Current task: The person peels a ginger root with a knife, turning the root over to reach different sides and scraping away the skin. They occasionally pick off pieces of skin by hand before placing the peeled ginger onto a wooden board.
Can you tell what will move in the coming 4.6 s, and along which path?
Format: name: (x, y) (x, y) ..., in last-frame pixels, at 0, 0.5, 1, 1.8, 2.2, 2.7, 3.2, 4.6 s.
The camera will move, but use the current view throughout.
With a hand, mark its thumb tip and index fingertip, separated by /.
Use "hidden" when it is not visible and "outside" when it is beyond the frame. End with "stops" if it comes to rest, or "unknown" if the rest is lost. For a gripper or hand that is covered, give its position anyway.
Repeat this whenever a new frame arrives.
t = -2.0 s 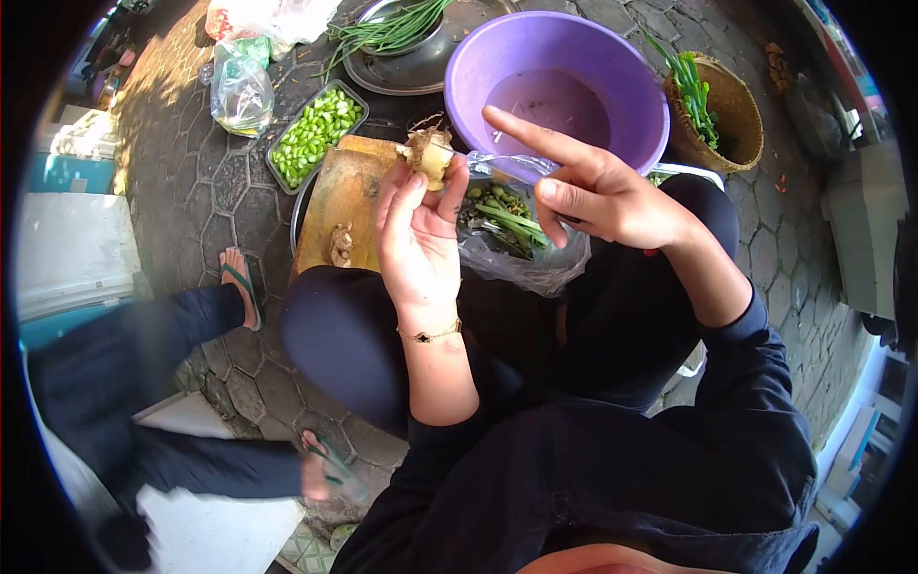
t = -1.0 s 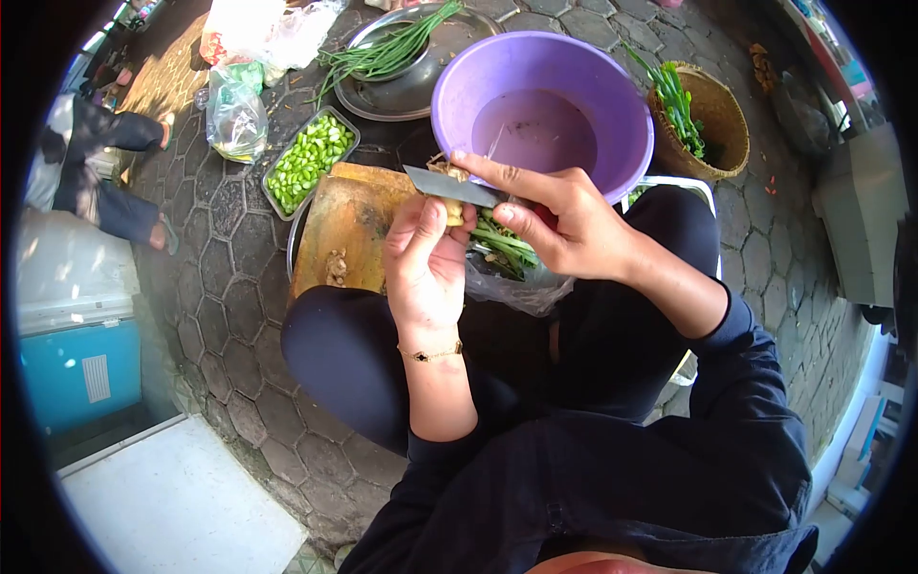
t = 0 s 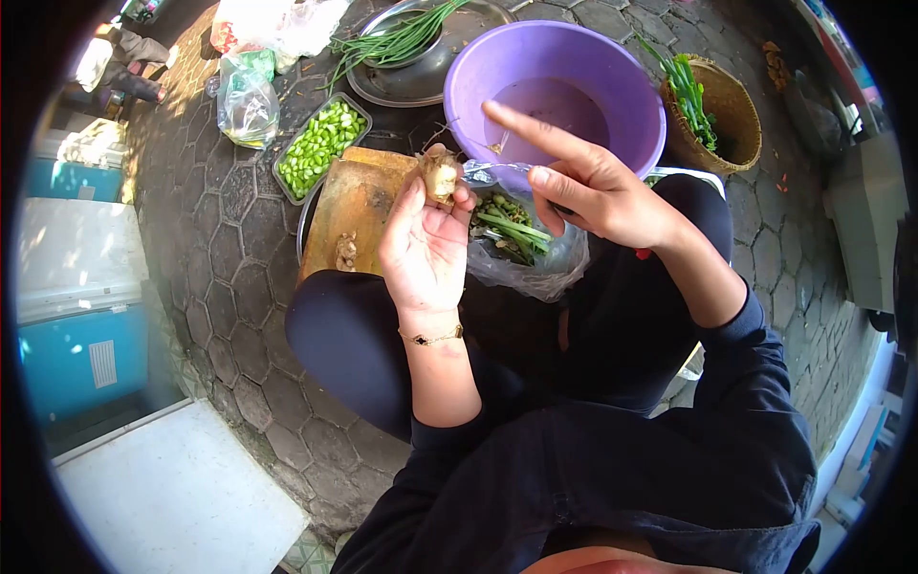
ginger root: (440, 175) (459, 158) (458, 160) (469, 175) (435, 176) (447, 177) (464, 185) (454, 169)
knife with red handle: (524, 175) (509, 182) (504, 188) (497, 159) (522, 179) (524, 181) (513, 213) (533, 175)
left hand: (406, 178)/(433, 151) (431, 174)/(443, 150) (438, 181)/(444, 146) (434, 174)/(453, 149) (394, 178)/(412, 150) (402, 176)/(422, 156) (412, 183)/(443, 159) (449, 184)/(430, 136)
right hand: (532, 167)/(487, 117) (518, 194)/(484, 120) (513, 200)/(476, 140) (513, 177)/(483, 133) (542, 184)/(494, 133) (537, 193)/(499, 129) (525, 225)/(482, 154) (541, 172)/(490, 145)

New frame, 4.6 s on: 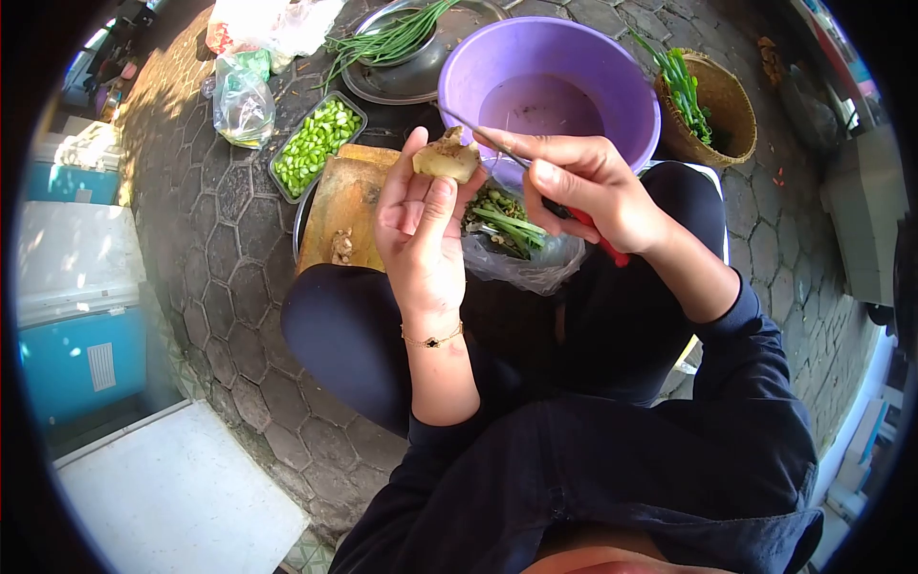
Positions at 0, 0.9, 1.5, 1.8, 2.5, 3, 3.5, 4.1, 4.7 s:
ginger root: (446, 159) (456, 169) (455, 161) (460, 167) (459, 168) (458, 160) (463, 192) (466, 176) (447, 157)
knife with red handle: (525, 162) (511, 196) (504, 191) (513, 192) (539, 151) (509, 189) (503, 188) (507, 174) (513, 162)
left hand: (442, 173)/(423, 127) (453, 187)/(435, 131) (467, 187)/(435, 128) (474, 197)/(433, 131) (468, 189)/(416, 124) (470, 191)/(429, 131) (475, 196)/(430, 143) (478, 193)/(438, 141) (443, 176)/(408, 128)
right hand: (533, 158)/(482, 134) (525, 206)/(478, 149) (518, 196)/(479, 158) (522, 208)/(478, 151) (554, 161)/(504, 99) (521, 202)/(483, 129) (516, 202)/(478, 143) (522, 188)/(485, 129) (525, 177)/(489, 113)

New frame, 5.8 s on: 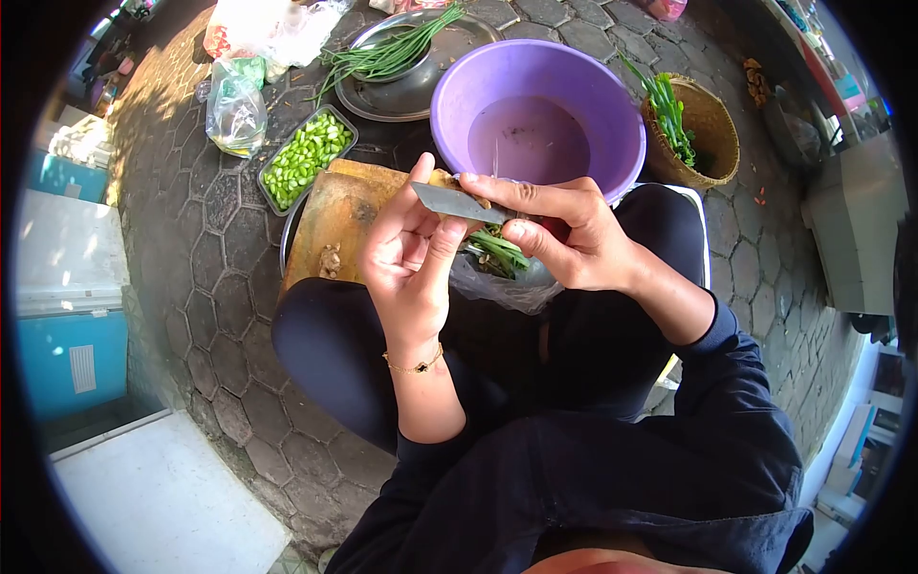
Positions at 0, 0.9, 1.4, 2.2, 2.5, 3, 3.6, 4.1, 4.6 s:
ginger root: (446, 184) (432, 188) (454, 184) (454, 192) (455, 189) (461, 195) (467, 196) (475, 221) (460, 198)
knife with red handle: (495, 215) (514, 196) (504, 218) (503, 229) (496, 227) (502, 229) (501, 229) (502, 209) (517, 202)
left hand: (456, 213)/(426, 155) (415, 198)/(405, 154) (458, 211)/(429, 160) (460, 224)/(438, 172) (460, 223)/(442, 176) (460, 231)/(449, 180) (461, 221)/(446, 173) (468, 230)/(461, 194) (452, 214)/(432, 166)
right hand: (508, 230)/(470, 179) (526, 211)/(487, 149) (511, 229)/(478, 158) (516, 239)/(474, 188) (512, 237)/(475, 191) (510, 242)/(476, 186) (510, 248)/(484, 163) (510, 225)/(481, 169) (527, 215)/(496, 151)

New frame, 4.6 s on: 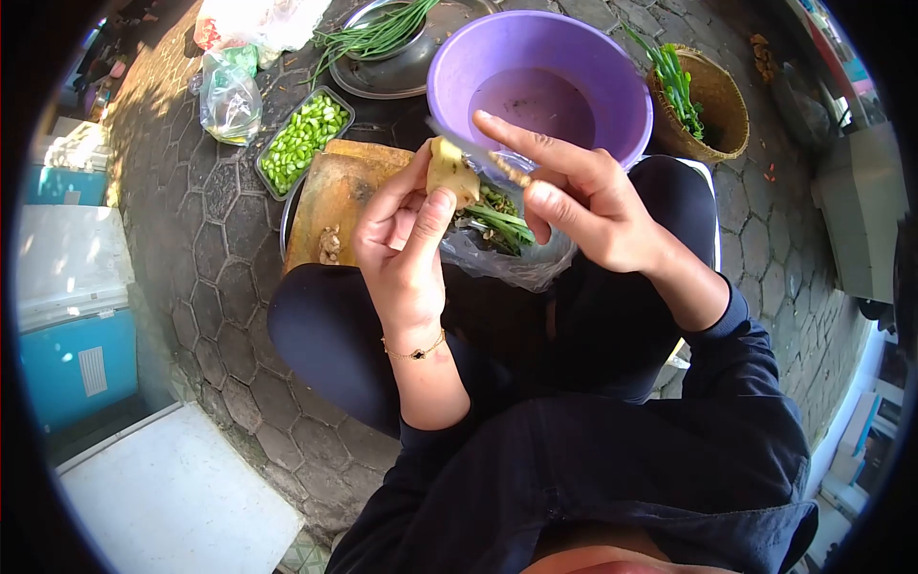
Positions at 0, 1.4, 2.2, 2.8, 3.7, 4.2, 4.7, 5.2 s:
ginger root: (452, 174) (465, 174) (440, 175) (456, 164) (456, 155) (464, 161) (462, 172) (452, 158)
knife with red handle: (514, 175) (509, 154) (507, 174) (501, 201) (498, 198) (504, 194) (501, 166) (501, 177)
left hand: (443, 191)/(421, 141) (458, 188)/(443, 139) (416, 188)/(420, 127) (470, 203)/(445, 137) (479, 205)/(442, 140) (483, 210)/(457, 153) (475, 201)/(450, 142) (454, 192)/(428, 132)
right hand: (525, 189)/(488, 122) (518, 165)/(484, 120) (525, 185)/(487, 113) (513, 213)/(475, 134) (515, 209)/(473, 157) (514, 210)/(473, 138) (514, 175)/(475, 131) (512, 189)/(484, 108)

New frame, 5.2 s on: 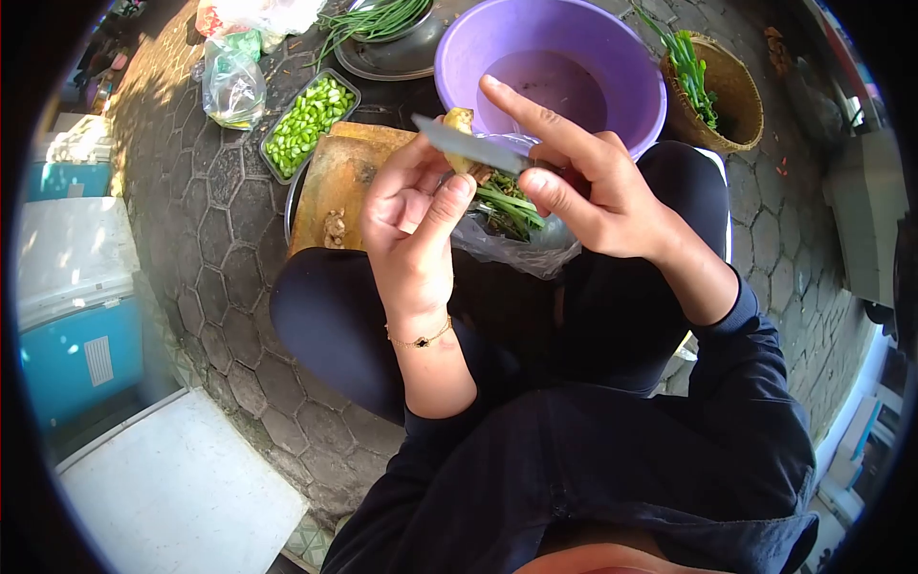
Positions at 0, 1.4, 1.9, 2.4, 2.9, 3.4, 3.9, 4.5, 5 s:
ginger root: (459, 141) (473, 174) (444, 147) (475, 160) (483, 164) (456, 148) (464, 151) (511, 161) (512, 173)
knife with red handle: (511, 161) (496, 162) (545, 134) (515, 156) (510, 147) (514, 153) (538, 160) (585, 123) (584, 127)
left hand: (461, 176)/(434, 113) (480, 190)/(457, 138) (431, 169)/(415, 109) (451, 173)/(450, 122) (472, 189)/(456, 132) (427, 172)/(420, 104) (471, 181)/(438, 114) (468, 161)/(471, 117) (478, 175)/(500, 132)
right hand: (523, 174)/(493, 88) (527, 177)/(477, 121) (555, 132)/(496, 97) (521, 174)/(495, 86) (523, 162)/(490, 104) (535, 163)/(489, 84) (531, 164)/(496, 106) (532, 141)/(515, 115) (533, 157)/(511, 117)

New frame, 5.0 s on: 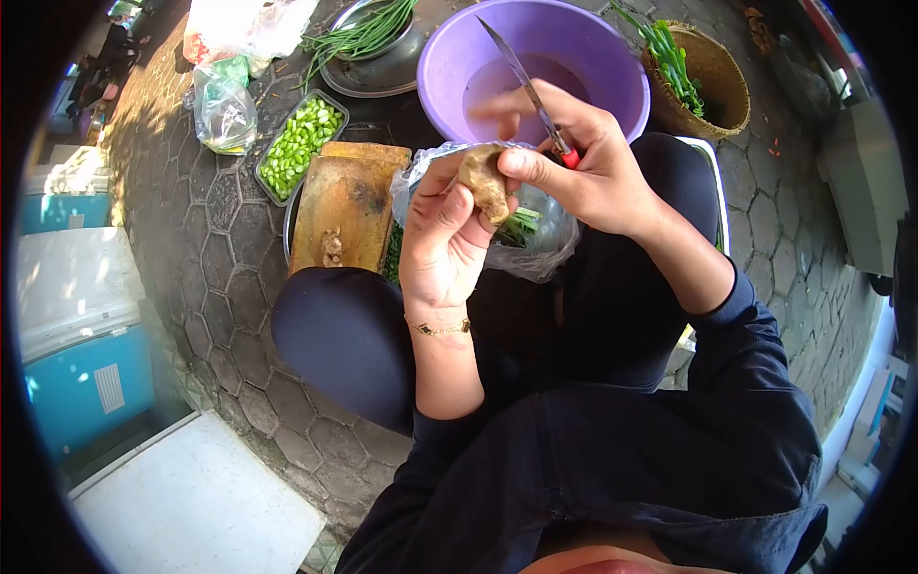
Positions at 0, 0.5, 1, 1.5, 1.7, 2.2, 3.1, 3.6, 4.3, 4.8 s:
ginger root: (485, 182) (423, 166) (422, 174) (420, 176) (420, 177) (426, 176) (418, 168) (439, 153) (422, 170) (420, 186)
knife with red handle: (551, 129) (483, 203) (475, 223) (466, 230) (465, 230) (471, 225) (482, 164) (485, 177) (486, 207) (482, 227)
left hand: (453, 187)/(472, 143) (378, 190)/(413, 139) (362, 192)/(417, 146) (364, 193)/(414, 142) (363, 194)/(414, 145) (363, 200)/(413, 149) (382, 182)/(388, 128) (401, 176)/(410, 125) (419, 233)/(407, 129) (438, 253)/(401, 142)
right hand: (503, 165)/(479, 127) (495, 223)/(447, 153) (495, 238)/(443, 188) (490, 237)/(439, 199) (489, 235)/(441, 201) (490, 235)/(440, 189) (508, 173)/(454, 119) (499, 185)/(455, 126) (500, 216)/(449, 135) (509, 241)/(439, 164)

